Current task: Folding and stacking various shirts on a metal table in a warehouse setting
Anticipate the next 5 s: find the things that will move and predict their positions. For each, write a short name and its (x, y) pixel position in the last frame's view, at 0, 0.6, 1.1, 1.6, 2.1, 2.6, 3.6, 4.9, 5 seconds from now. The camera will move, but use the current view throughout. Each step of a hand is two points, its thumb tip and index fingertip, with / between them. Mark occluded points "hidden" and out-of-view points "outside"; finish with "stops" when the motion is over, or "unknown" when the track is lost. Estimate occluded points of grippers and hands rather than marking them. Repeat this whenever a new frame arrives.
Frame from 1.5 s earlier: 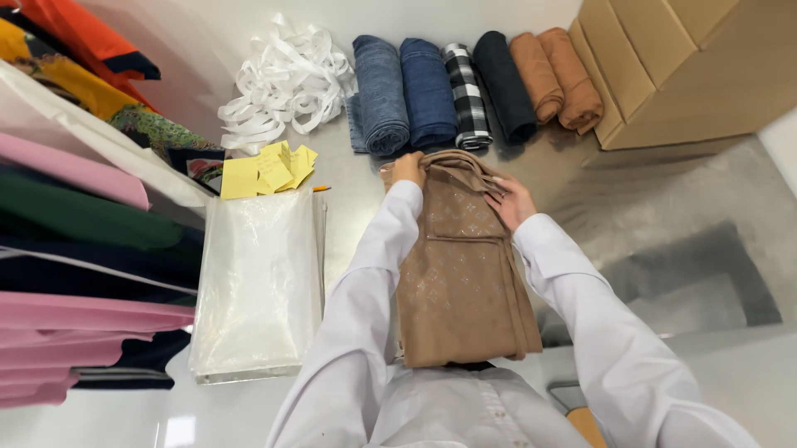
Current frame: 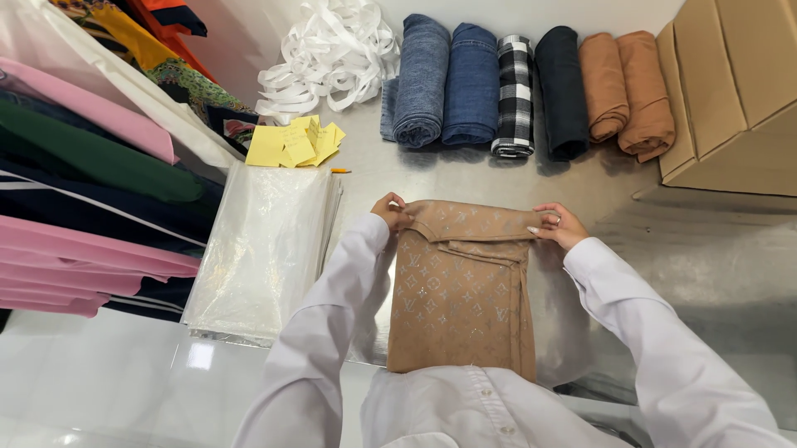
tan patterned garment: (463, 286) (463, 290) (465, 292) (468, 288) (457, 303) (463, 320) (468, 331) (459, 314) (459, 314)
left hand: (412, 221)/(405, 206) (415, 221)/(430, 201) (425, 236)/(429, 209) (429, 245)/(425, 207) (434, 270)/(435, 238) (441, 288)/(441, 263) (447, 315)/(443, 279) (461, 290)/(462, 242) (453, 284)/(461, 245)
right hand: (530, 232)/(535, 206) (517, 246)/(511, 218) (514, 263)/(511, 231) (499, 258)/(493, 221) (498, 262)/(493, 240) (504, 299)/(495, 262) (500, 315)/(493, 284) (490, 282)/(494, 259) (480, 290)/(492, 261)

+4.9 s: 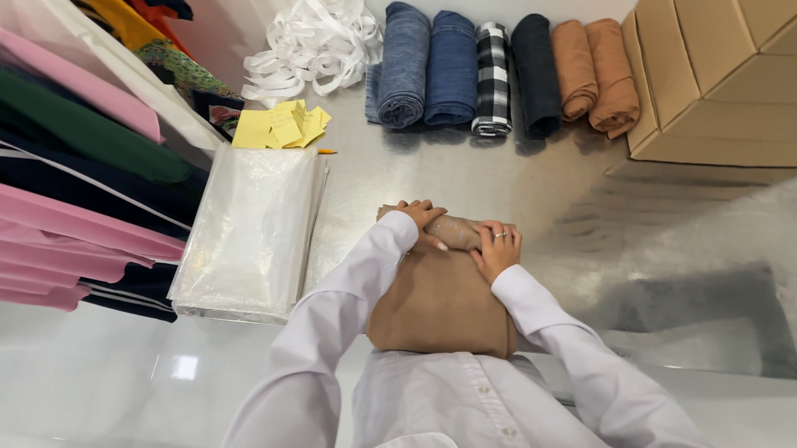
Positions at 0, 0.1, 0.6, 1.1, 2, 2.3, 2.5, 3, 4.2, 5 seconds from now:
tan patterned garment: (443, 281) (444, 282) (451, 293) (449, 303) (448, 325) (451, 322) (449, 298) (450, 250) (441, 262) (427, 267)
left hand: (445, 256)/(445, 213) (438, 253)/(444, 217) (445, 278)/(450, 246) (431, 294)/(436, 250) (429, 338)/(427, 285) (433, 329)/(434, 283) (432, 300)/(433, 260) (436, 233)/(440, 224) (425, 292)/(421, 253) (406, 278)/(400, 272)
right hand: (472, 252)/(476, 229) (463, 259)/(473, 230) (463, 275)/(455, 236) (462, 294)/(456, 263) (468, 336)/(467, 289) (466, 334)/(463, 293) (468, 309)/(466, 270) (472, 267)/(471, 226) (449, 285)/(444, 242) (450, 296)/(457, 262)

